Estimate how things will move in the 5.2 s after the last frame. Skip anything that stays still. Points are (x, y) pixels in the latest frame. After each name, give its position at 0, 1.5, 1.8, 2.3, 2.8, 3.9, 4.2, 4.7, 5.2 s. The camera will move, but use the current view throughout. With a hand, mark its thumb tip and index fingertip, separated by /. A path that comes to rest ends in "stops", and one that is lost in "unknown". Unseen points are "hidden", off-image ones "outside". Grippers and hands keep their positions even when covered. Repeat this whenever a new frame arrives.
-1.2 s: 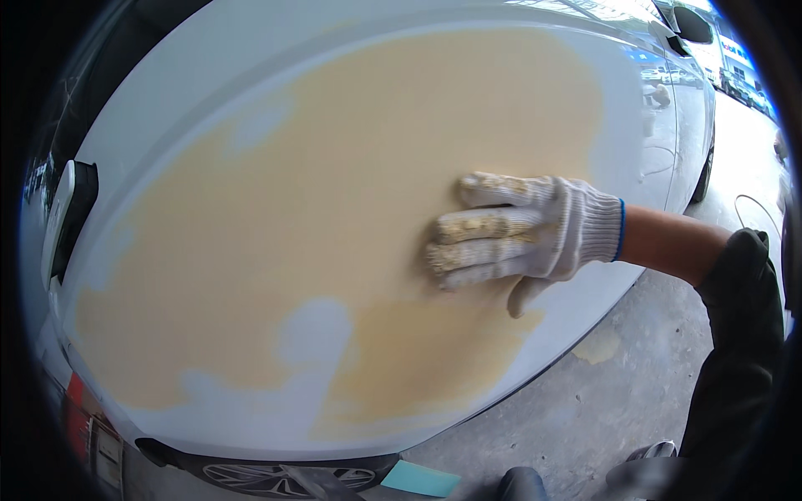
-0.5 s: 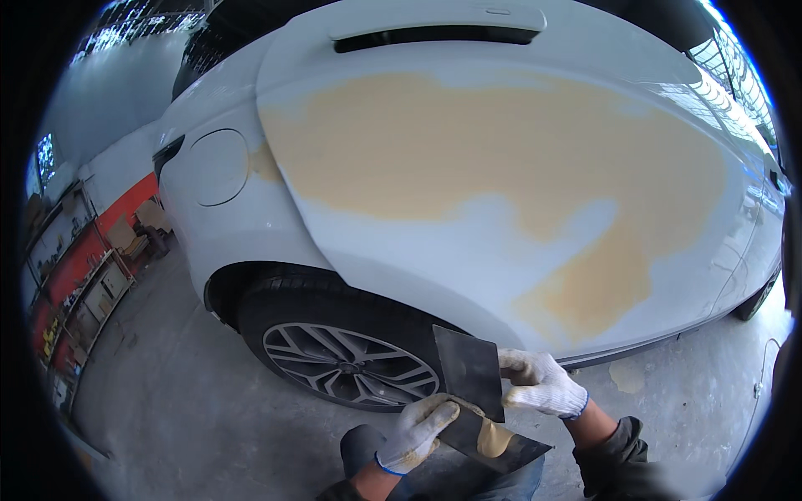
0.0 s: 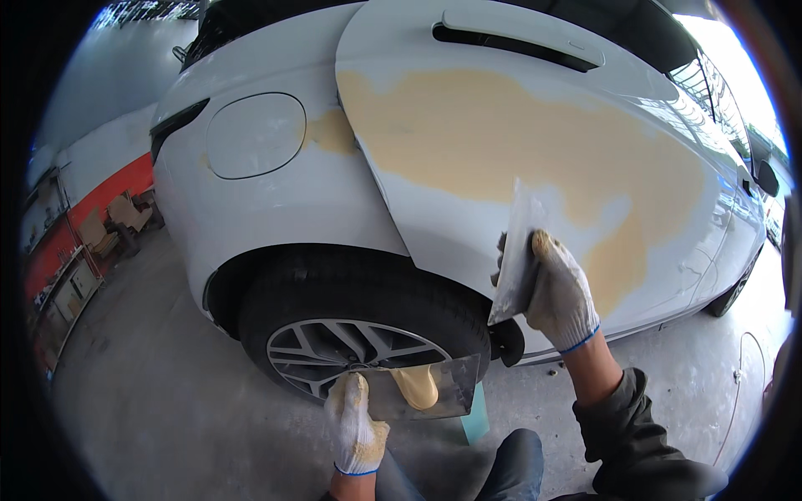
metal putty spreader blade: (515, 254) (426, 319) (429, 200) (393, 91) (382, 91) (390, 86) (417, 127) (381, 87) (374, 74)
metal palette blade with yellow filler: (417, 390) (392, 293) (322, 299) (318, 339) (317, 336) (325, 337) (335, 336) (331, 343) (325, 344)
left hand: (360, 379)/(365, 376) (361, 318)/(342, 271) (289, 318)/(272, 290) (289, 351)/(279, 326) (290, 350)/(280, 325) (295, 350)/(288, 323) (306, 340)/(298, 319) (302, 357)/(290, 329) (301, 359)/(286, 332)
right hand: (540, 228)/(513, 235) (410, 364)/(398, 339) (460, 231)/(440, 199) (401, 111)/(381, 92) (398, 104)/(377, 87) (410, 104)/(385, 91) (436, 154)/(404, 142) (410, 111)/(387, 90) (404, 86)/(381, 69)

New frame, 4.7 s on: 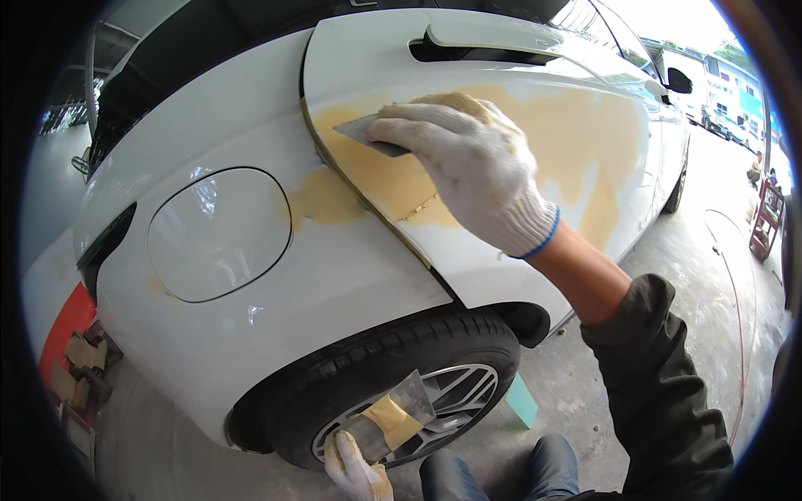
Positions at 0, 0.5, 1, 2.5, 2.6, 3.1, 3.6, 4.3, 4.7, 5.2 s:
metal putty spreader blade: (380, 132) (358, 116) (421, 172) (509, 351) (501, 330) (460, 287) (442, 386) (496, 329) (484, 323) (445, 271)
metal palette blade with yellow filler: (388, 418) (382, 422) (398, 414) (388, 422) (384, 426) (388, 440) (417, 449) (416, 448) (383, 447) (386, 440)
left hand: (368, 446)/(342, 427) (366, 448)/(338, 431) (370, 437)/(353, 419) (332, 431)/(347, 421) (322, 437)/(344, 428) (335, 446)/(355, 438) (363, 443)/(380, 435) (382, 449)/(375, 438) (354, 442)/(360, 435) (368, 435)/(362, 428)
right hand: (424, 153)/(389, 133) (402, 124)/(366, 109) (452, 198)/(416, 192) (514, 363)/(498, 348) (507, 332)/(506, 318) (455, 260)/(473, 261) (467, 391)/(442, 364) (502, 322)/(518, 323) (488, 305)/(505, 315) (441, 246)/(462, 251)

